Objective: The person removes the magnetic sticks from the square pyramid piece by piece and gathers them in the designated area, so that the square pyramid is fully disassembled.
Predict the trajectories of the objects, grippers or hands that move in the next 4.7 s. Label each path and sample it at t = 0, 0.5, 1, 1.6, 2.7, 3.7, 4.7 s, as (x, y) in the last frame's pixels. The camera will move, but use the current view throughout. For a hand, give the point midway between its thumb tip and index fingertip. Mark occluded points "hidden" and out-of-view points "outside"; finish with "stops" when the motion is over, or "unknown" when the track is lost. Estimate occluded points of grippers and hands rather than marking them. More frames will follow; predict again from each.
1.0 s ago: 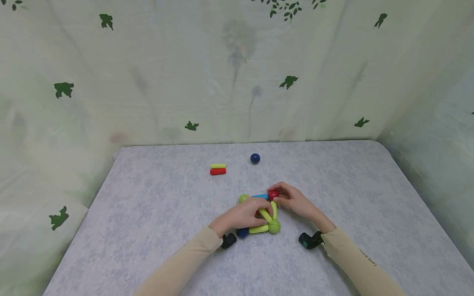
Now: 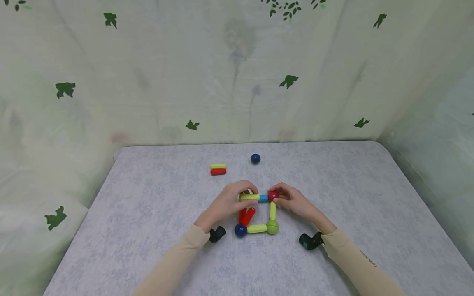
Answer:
yellow-green magnetic stick: (250, 197) (223, 184) (219, 176) stops
red magnetic stick: (249, 216) (249, 216) (249, 216) (249, 216) (248, 218) (244, 221) (231, 212)
left hand: (250, 199) (222, 184) (217, 176) (216, 175) (245, 221) (241, 226) (232, 215)

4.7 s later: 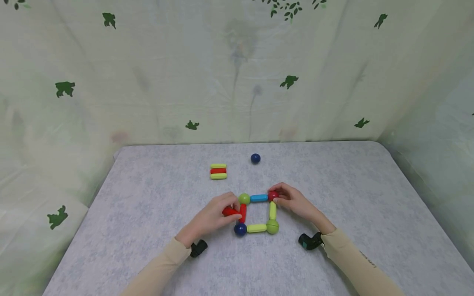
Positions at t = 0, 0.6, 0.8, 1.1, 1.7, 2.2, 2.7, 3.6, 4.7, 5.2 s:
red magnetic stick: (231, 212) (219, 187) (218, 185) (220, 182) (221, 180) (219, 181) stops
green magnetic ball: (244, 199) (244, 199) (244, 199) (244, 199) (244, 199) (244, 199) (244, 199) (244, 199) (241, 190) (243, 182)
left hand: (232, 214) (220, 188) (217, 184) (218, 183) (217, 181) (226, 187) (235, 197) (244, 200) (240, 192) (240, 185)

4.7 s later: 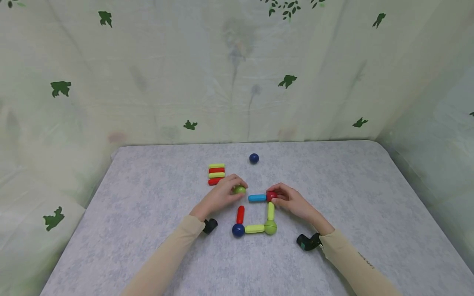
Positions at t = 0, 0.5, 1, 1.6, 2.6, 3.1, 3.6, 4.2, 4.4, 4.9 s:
green magnetic ball: (240, 190) (241, 183) (246, 173) (256, 168) stops
light blue magnetic stick: (257, 198) (257, 198) (257, 198) (257, 198) (257, 198) (257, 198) (257, 198) (253, 196) (252, 193) (241, 192)
left hand: (239, 192) (239, 185) (243, 175) (252, 168) (243, 179) (246, 196) (249, 199) (245, 197) (244, 196) (232, 193)

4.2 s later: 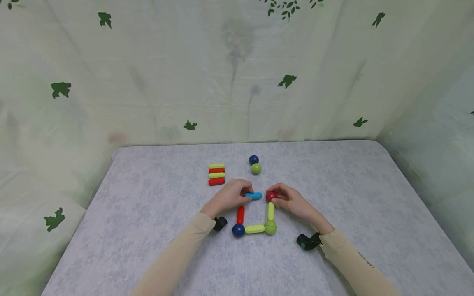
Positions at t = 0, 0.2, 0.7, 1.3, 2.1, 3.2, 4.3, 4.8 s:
light blue magnetic stick: (253, 196) (252, 194) (241, 192) (220, 188) stops
red magnetic stick: (241, 215) (241, 215) (241, 215) (241, 215) (241, 215) (241, 215) (233, 217) (231, 217)
left hand: (245, 197) (244, 196) (232, 193) (212, 189) (209, 187) (233, 215) (232, 224) (232, 225)

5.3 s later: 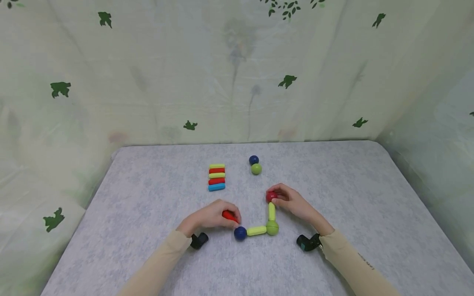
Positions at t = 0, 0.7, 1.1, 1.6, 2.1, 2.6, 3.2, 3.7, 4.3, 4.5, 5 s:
red magnetic stick: (230, 216) (222, 201) (219, 194) stops
dark blue magnetic ball: (240, 234) (240, 234) (240, 234) (240, 234) (240, 234) (239, 233) (238, 230) (239, 213) (242, 182) (246, 174) (248, 167)
left hand: (233, 224) (222, 202) (216, 195) (213, 192) (224, 209) (238, 237) (238, 234) (239, 216) (241, 184) (243, 175) (244, 167)

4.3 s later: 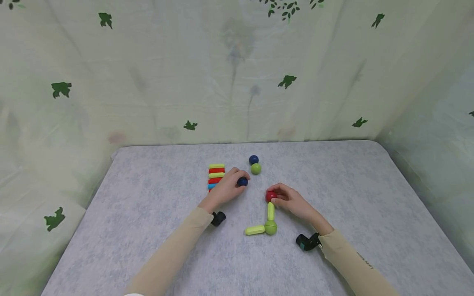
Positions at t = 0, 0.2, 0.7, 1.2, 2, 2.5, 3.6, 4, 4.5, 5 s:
dark blue magnetic ball: (242, 182) (246, 174) (247, 166) stops
yellow-green magnetic stick: (255, 230) (255, 230) (255, 230) (255, 230) (255, 230) (256, 229) (254, 228) (239, 215) (218, 200) (218, 198)
left hand: (241, 183) (243, 174) (244, 167) (241, 167) (252, 227) (256, 231) (253, 229) (239, 215) (216, 201) (215, 199)

